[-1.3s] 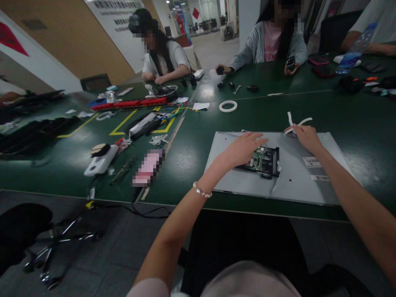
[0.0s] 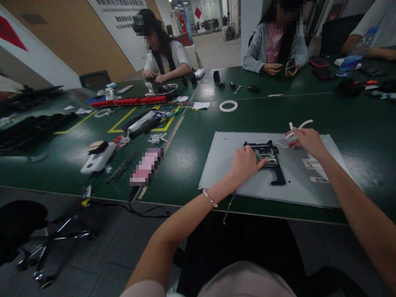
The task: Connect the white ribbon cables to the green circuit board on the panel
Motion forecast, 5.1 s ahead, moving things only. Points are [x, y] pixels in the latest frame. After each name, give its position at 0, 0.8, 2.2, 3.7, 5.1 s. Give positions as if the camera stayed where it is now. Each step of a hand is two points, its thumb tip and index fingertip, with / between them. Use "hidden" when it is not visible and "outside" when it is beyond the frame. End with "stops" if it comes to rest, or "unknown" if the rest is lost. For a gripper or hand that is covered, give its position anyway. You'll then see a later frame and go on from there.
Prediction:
white ribbon strip: [290, 134] [280, 144] [278, 135] [274, 134] [273, 143]
white ribbon strip: [306, 123] [274, 129] [281, 116] [282, 131] [281, 136]
left hand: [268, 160]/[250, 157] [265, 159]/[253, 151] [262, 146]/[254, 145] [266, 134]/[266, 138] [268, 137]/[267, 137]
right hand: [292, 128]/[287, 136] [280, 146]/[278, 144] [285, 135]/[282, 133] [278, 139]/[282, 143] [283, 145]/[289, 150]

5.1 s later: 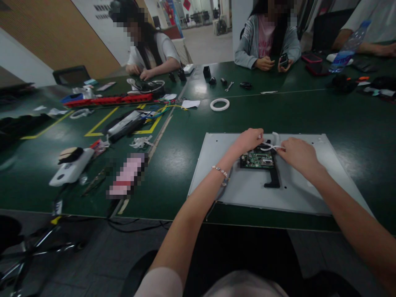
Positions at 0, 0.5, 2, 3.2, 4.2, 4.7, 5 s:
white ribbon strip: hidden hidden [271, 186] [275, 195] stops
white ribbon strip: [277, 138] [284, 139] [297, 161] [262, 178] [243, 200] [246, 191] [237, 171]
left hand: [263, 139]/[262, 139] [260, 139]/[256, 133] [261, 180]/[258, 191] [263, 182]/[269, 184] [244, 208]/[254, 185] [244, 186]/[247, 188] [230, 160]/[231, 164]
right hand: [278, 148]/[285, 153] [293, 150]/[289, 152] [284, 181]/[288, 183] [271, 209]/[264, 210] [277, 208]/[266, 201] [264, 202]/[259, 189] [247, 188]/[243, 183]

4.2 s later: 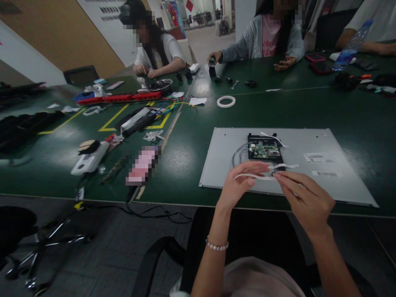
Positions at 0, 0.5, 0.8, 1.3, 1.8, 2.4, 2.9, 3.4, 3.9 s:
white ribbon strip: [254, 176] [255, 172] [246, 156] [242, 154] [239, 155] [238, 157] stops
left hand: [256, 180]/[263, 166] [253, 168]/[255, 171] [239, 147]/[240, 152] [235, 145]/[233, 153] [234, 146]/[232, 150] [233, 147]/[229, 143] [242, 163]/[241, 151] [249, 173]/[240, 151] [241, 172]/[230, 151]
right hand: [283, 186]/[274, 178] [272, 182]/[266, 172] [256, 172]/[251, 168] [250, 165]/[244, 163] [248, 169]/[243, 164] [242, 192]/[242, 172] [246, 195]/[243, 174] [282, 186]/[282, 165] [296, 191]/[296, 167]

